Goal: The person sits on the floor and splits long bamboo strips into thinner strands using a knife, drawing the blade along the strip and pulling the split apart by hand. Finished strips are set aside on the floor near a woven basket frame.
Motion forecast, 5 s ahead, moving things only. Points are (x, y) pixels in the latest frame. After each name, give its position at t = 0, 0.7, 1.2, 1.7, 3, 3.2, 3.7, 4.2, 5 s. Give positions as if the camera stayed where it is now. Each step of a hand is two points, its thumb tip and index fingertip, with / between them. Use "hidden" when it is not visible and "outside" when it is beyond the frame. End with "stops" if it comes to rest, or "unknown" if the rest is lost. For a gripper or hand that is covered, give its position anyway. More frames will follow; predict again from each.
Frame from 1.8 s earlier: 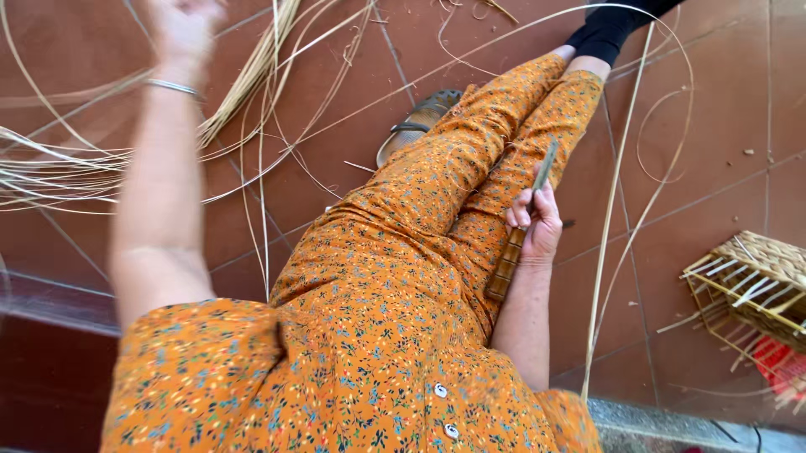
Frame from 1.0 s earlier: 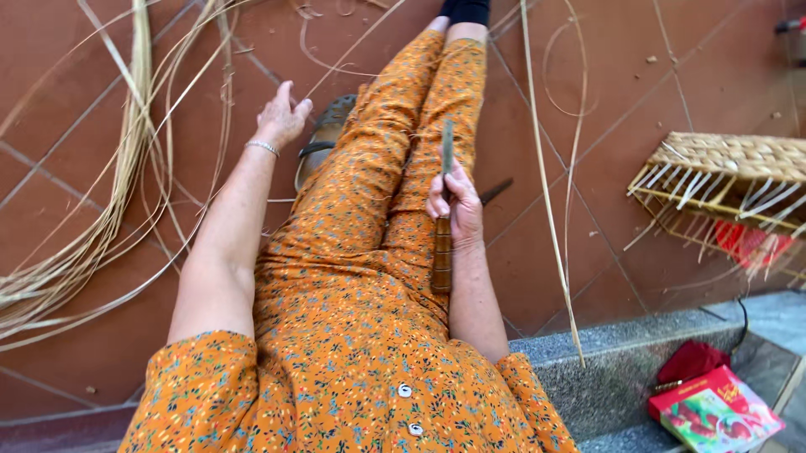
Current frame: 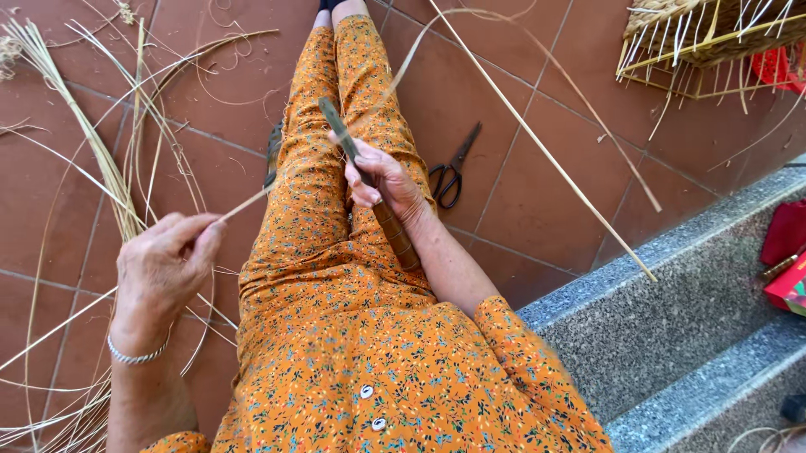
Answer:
knife with wooden handle: (369, 186) (357, 203) (360, 169) (329, 215) (376, 180) (367, 184) (345, 213) (372, 193) (352, 220)
thin flexible bamboo strip: (397, 78) (336, 65) (345, 119) (316, 142) (343, 151) (337, 158) (336, 161) (337, 164) (342, 169)
left hand: (214, 227)/(213, 219) (105, 277)/(104, 270) (81, 336)/(78, 336) (233, 250)/(220, 222) (139, 309)/(146, 299) (140, 293)/(131, 275) (299, 221)/(298, 213) (218, 269)/(217, 263) (302, 223)/(306, 212)
right hand: (356, 154)/(329, 129) (337, 180)/(318, 156) (342, 136)/(321, 114) (310, 198)/(294, 177) (365, 155)/(367, 137) (355, 164)/(359, 146) (330, 193)/(328, 180) (358, 167)/(359, 149) (339, 201)/(337, 187)

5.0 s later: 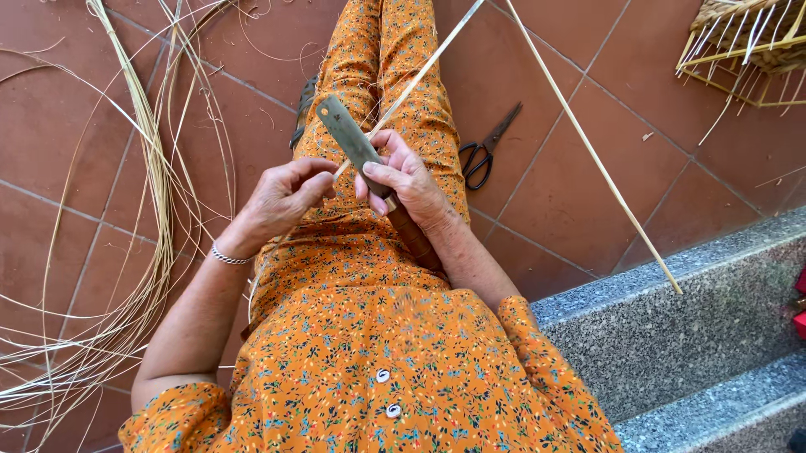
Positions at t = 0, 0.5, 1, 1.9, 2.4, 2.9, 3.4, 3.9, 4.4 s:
knife with wooden handle: (379, 184) (389, 185) (380, 189) (373, 204) (379, 195) (401, 153) (393, 151) (383, 178) (429, 161)
thin flexible bamboo strip: (375, 130) (354, 159) (344, 161) (304, 129) (340, 138) (319, 150) (333, 173) (335, 151) (369, 140)
left hand: (327, 181)/(332, 170) (283, 130)/(284, 137) (313, 171)/(313, 167) (291, 159)/(287, 148) (300, 191)/(305, 179) (250, 239)/(257, 225) (247, 260)/(273, 239) (311, 188)/(304, 171) (323, 175)/(322, 169)
right hand: (369, 161)/(368, 147) (377, 166)/(372, 145) (362, 165)/(359, 145) (355, 189)/(337, 151) (365, 171)/(353, 134) (388, 127)/(377, 88) (376, 123)/(355, 93) (372, 158)/(358, 120) (423, 141)/(417, 98)

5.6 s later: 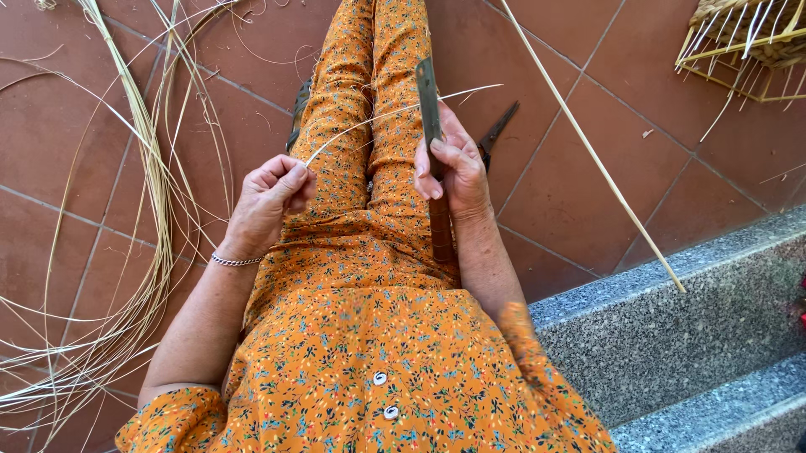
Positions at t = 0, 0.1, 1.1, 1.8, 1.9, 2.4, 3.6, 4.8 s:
knife with wooden handle: (436, 161) (439, 161) (401, 190) (439, 159) (442, 157) (436, 176) (449, 154) (376, 194)
thin flexible bamboo strip: (359, 125) (356, 126) (316, 101) (365, 141) (369, 150) (362, 134) (362, 167) (344, 177)
left hand: (301, 169)/(307, 178) (294, 169)/(301, 177) (288, 161)/(298, 176) (319, 186)/(323, 194) (322, 191)/(324, 195) (324, 182)/(324, 179) (305, 205)/(302, 205) (330, 193)/(330, 190)
right hand: (438, 143)/(428, 94) (440, 140)/(431, 92) (391, 173)/(387, 122) (431, 132)/(431, 103) (436, 132)/(439, 100) (433, 155)/(424, 113) (450, 123)/(452, 112) (366, 176)/(360, 163)

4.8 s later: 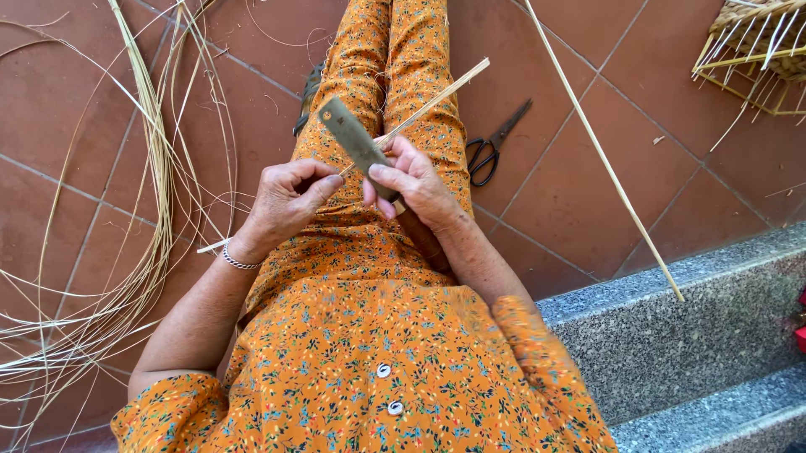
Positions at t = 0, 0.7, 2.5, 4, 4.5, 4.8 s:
knife with wooden handle: (384, 185) (429, 164) (550, 72) (566, 5) (459, 83) (452, 80)
thin flexible bamboo strip: (353, 166) (362, 172) (71, 279) hidden hidden hidden
left hand: (337, 181)/(337, 178) (311, 211)/(313, 208) (137, 138)/(149, 148) (202, 17)/outside unknown
right hand: (375, 166)/(370, 152) (428, 139)/(428, 130) (523, 51)/(553, 1) outside (452, 38)/(445, 27) (445, 39)/(439, 27)

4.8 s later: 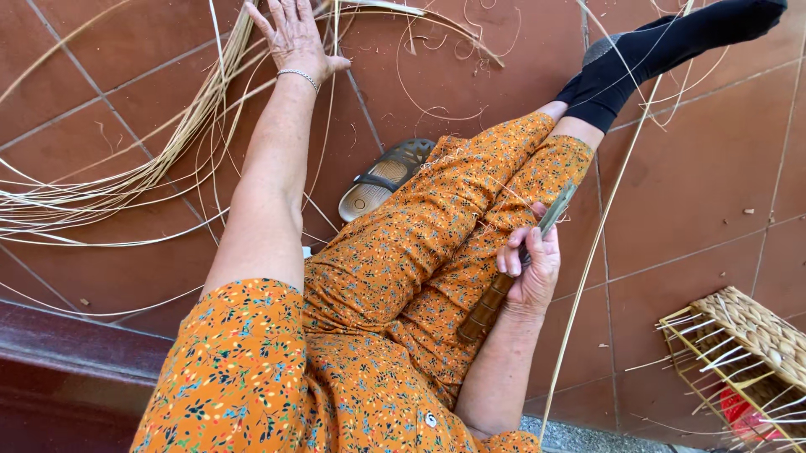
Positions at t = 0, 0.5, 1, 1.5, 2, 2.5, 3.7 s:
knife with wooden handle: (518, 262) (510, 257) (498, 251) stops
bundle of thin bamboo strands: (183, 136) (190, 143) (170, 162) (189, 161) (139, 170) (172, 179) (188, 165)
right hand: (538, 231)/(539, 209) (526, 222)/(529, 201) (511, 215)/(515, 195) (507, 215)/(512, 196) (501, 208)/(505, 192) (499, 208)/(504, 193) (502, 216)/(507, 198)

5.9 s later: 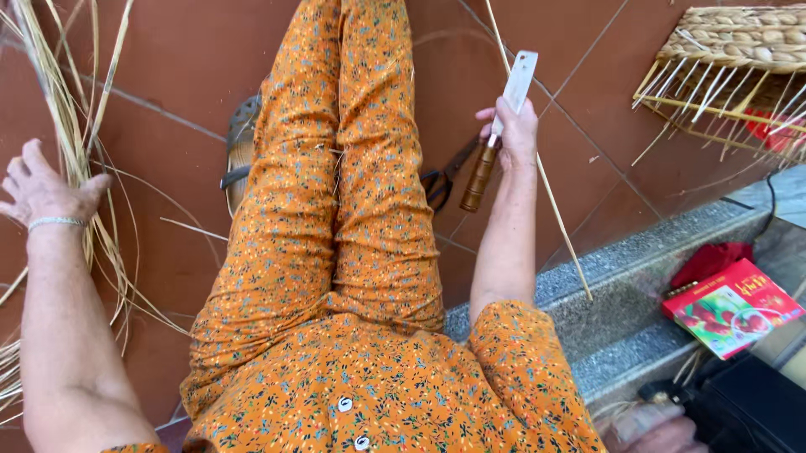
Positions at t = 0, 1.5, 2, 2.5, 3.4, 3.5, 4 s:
knife with wooden handle: (499, 131) (572, 146) (550, 167) (553, 165) (570, 220) (577, 225) (500, 226)
long stiff bamboo strip: (542, 170) (569, 149) (540, 170) (537, 183) (560, 179) (572, 189) (442, 215)
right hand: (497, 70)/(500, 67) (563, 102)/(577, 108) (529, 136)/(539, 134) (530, 147)/(534, 148) (546, 205)/(551, 195) (555, 206)/(560, 197) (469, 231)/(472, 221)

